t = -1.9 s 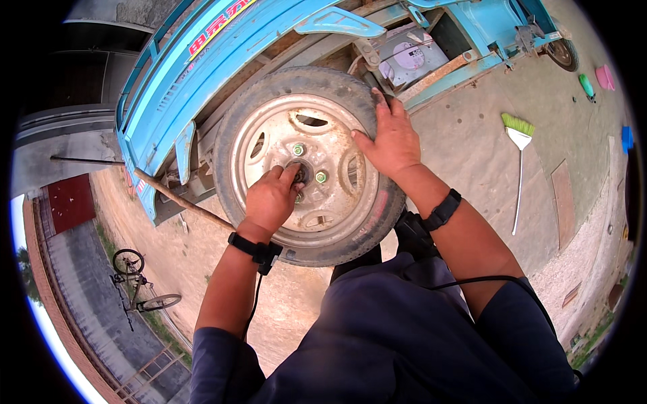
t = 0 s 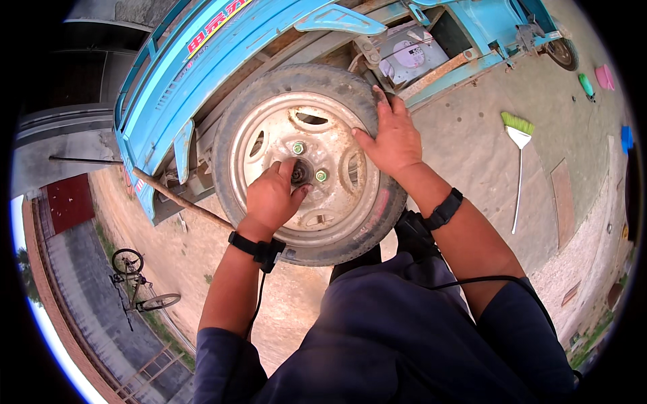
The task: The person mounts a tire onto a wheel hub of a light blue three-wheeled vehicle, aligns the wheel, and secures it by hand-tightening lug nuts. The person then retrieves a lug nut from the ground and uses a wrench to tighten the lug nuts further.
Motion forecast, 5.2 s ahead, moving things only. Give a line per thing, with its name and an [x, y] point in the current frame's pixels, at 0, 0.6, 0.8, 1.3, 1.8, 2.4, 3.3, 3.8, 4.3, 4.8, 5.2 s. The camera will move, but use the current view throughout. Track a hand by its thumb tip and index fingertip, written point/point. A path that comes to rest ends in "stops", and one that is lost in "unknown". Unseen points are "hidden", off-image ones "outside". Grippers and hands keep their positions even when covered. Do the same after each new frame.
large metal hex nut: [298, 174] [295, 174] [294, 175] [298, 175] [294, 174] [298, 175] [277, 190] [252, 232] [342, 324] [442, 326] [491, 316]

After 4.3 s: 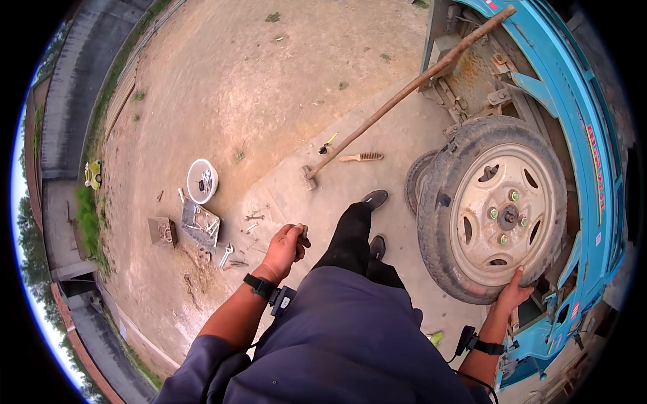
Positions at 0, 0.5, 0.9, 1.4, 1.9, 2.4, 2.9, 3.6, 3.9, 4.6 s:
large metal hex nut: [302, 231] [291, 325] [292, 359] [332, 377] [379, 374] [375, 380] [337, 388] [281, 378] [250, 363] [168, 308]
left hand: [299, 226]/[305, 234] [287, 325]/[293, 321] [287, 358]/[291, 354] [329, 379]/[332, 374] [376, 376]/[379, 371] [372, 381]/[375, 376] [333, 387]/[336, 384] [278, 378]/[281, 374] [248, 363]/[251, 360] [166, 311]/[168, 306]
right hand: [521, 267]/[530, 282] [542, 257]/[537, 258] [501, 277]/[505, 277] [314, 276]/[324, 264] [313, 284]/[317, 267] [305, 296]/[308, 278] [288, 303]/[295, 287] [261, 284]/[272, 272] [238, 270]/[249, 261] [186, 276]/[191, 267]

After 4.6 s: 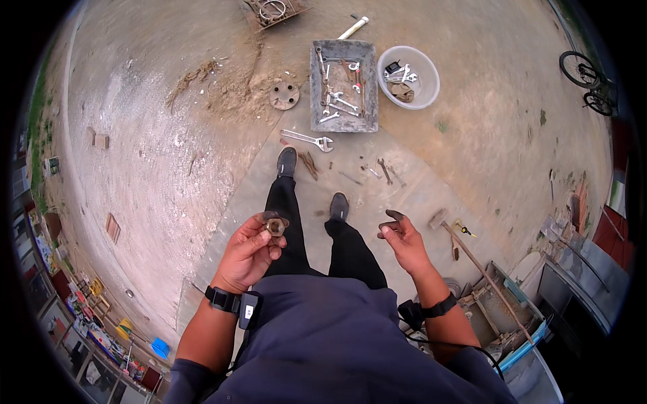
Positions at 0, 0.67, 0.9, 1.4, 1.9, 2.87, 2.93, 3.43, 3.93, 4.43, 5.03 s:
large metal hex nut: [275, 227] [252, 156] [246, 147] [242, 140] [245, 152] [274, 181] [276, 183] [290, 198] [294, 198] [291, 193] [288, 189]
left hand: [266, 233]/[273, 215] [241, 153]/[256, 155] [235, 146]/[250, 150] [231, 139]/[246, 146] [237, 141]/[253, 153] [263, 170]/[276, 179] [266, 173]/[279, 181] [283, 191]/[290, 193] [289, 198]/[290, 193] [285, 194]/[289, 187] [282, 194]/[285, 178]
right hand: [384, 231]/[388, 215] [256, 174]/[251, 149] [248, 162]/[246, 140] [241, 154]/[246, 129] [241, 164]/[249, 137] [271, 196]/[284, 175] [275, 198]/[287, 180] [293, 216]/[302, 199] [297, 217]/[305, 204] [297, 209]/[302, 202] [287, 207]/[295, 193]

